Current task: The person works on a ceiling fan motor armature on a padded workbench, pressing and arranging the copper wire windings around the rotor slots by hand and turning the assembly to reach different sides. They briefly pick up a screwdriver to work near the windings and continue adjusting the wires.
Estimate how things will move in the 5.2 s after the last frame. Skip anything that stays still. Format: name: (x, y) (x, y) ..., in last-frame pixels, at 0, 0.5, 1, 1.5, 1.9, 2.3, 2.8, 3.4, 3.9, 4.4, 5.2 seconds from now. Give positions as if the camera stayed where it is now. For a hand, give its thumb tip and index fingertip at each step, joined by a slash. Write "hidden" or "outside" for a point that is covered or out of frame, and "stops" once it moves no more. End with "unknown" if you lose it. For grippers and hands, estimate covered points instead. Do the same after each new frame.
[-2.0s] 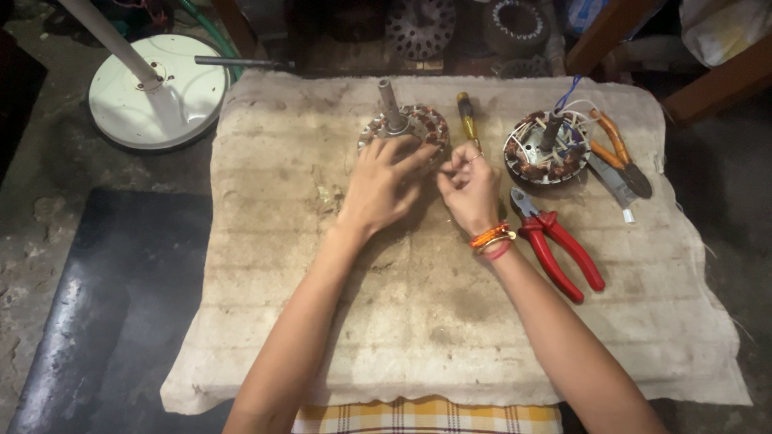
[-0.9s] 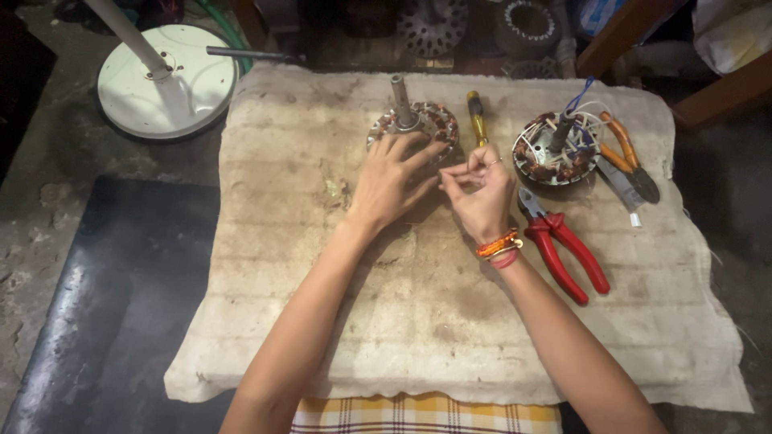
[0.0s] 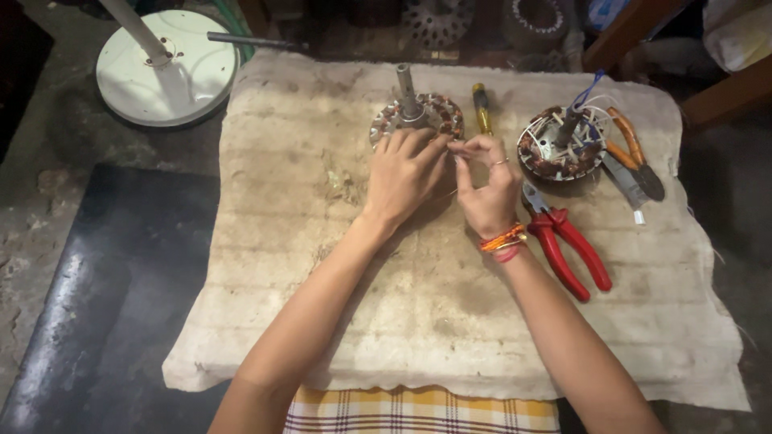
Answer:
left hand: (440, 159)/(444, 136) (438, 160)/(445, 136) (435, 160)/(444, 137) (436, 164)/(446, 140) (444, 167)/(453, 145) (438, 162)/(444, 137) (435, 167)/(434, 119) (432, 168)/(441, 136) (432, 166)/(447, 140) (430, 166)/(442, 140) (415, 183)/(435, 136)
right hand: (462, 157)/(470, 143) (376, 243)/(377, 199) (205, 417)/(184, 390) (342, 222)/(319, 207) (503, 129)/(515, 91) (459, 147)/(473, 108) (440, 153)/(447, 132) (467, 142)/(484, 115) (465, 143)/(483, 116) (463, 151)/(481, 125) (428, 182)/(452, 157)

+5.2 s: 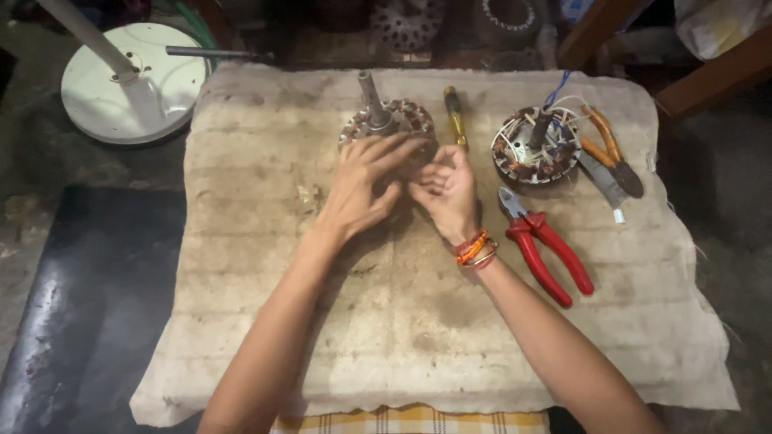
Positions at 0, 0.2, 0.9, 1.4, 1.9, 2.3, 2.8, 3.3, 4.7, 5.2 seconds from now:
left hand: (396, 188)/(413, 140) (390, 189)/(407, 132) (405, 176)/(409, 142) (398, 162)/(402, 144) (396, 157)/(395, 147) (391, 151)/(393, 145) (397, 151)/(394, 138) (397, 158)/(404, 141) (405, 160)/(408, 147) (401, 156)/(401, 140)
right hand: (411, 186)/(434, 159) (405, 194)/(426, 163) (419, 175)/(434, 161) (402, 194)/(427, 162) (382, 202)/(411, 162) (399, 195)/(415, 155) (448, 157)/(474, 126) (434, 167)/(439, 155) (439, 161)/(449, 169) (435, 164)/(438, 171)

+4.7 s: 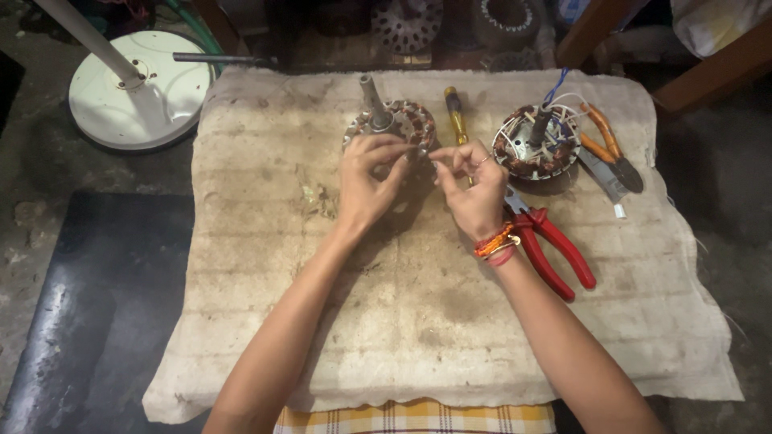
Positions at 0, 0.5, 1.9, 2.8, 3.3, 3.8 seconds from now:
left hand: (407, 161)/(409, 148) (403, 157)/(403, 141) (401, 154)/(396, 141) (404, 154)/(398, 144) (405, 151)/(399, 146) (390, 168)/(407, 146)
right hand: (441, 161)/(451, 169) (437, 164)/(440, 170) (439, 169)/(437, 152) (433, 163)/(452, 148) (434, 165)/(453, 149) (414, 176)/(428, 165)

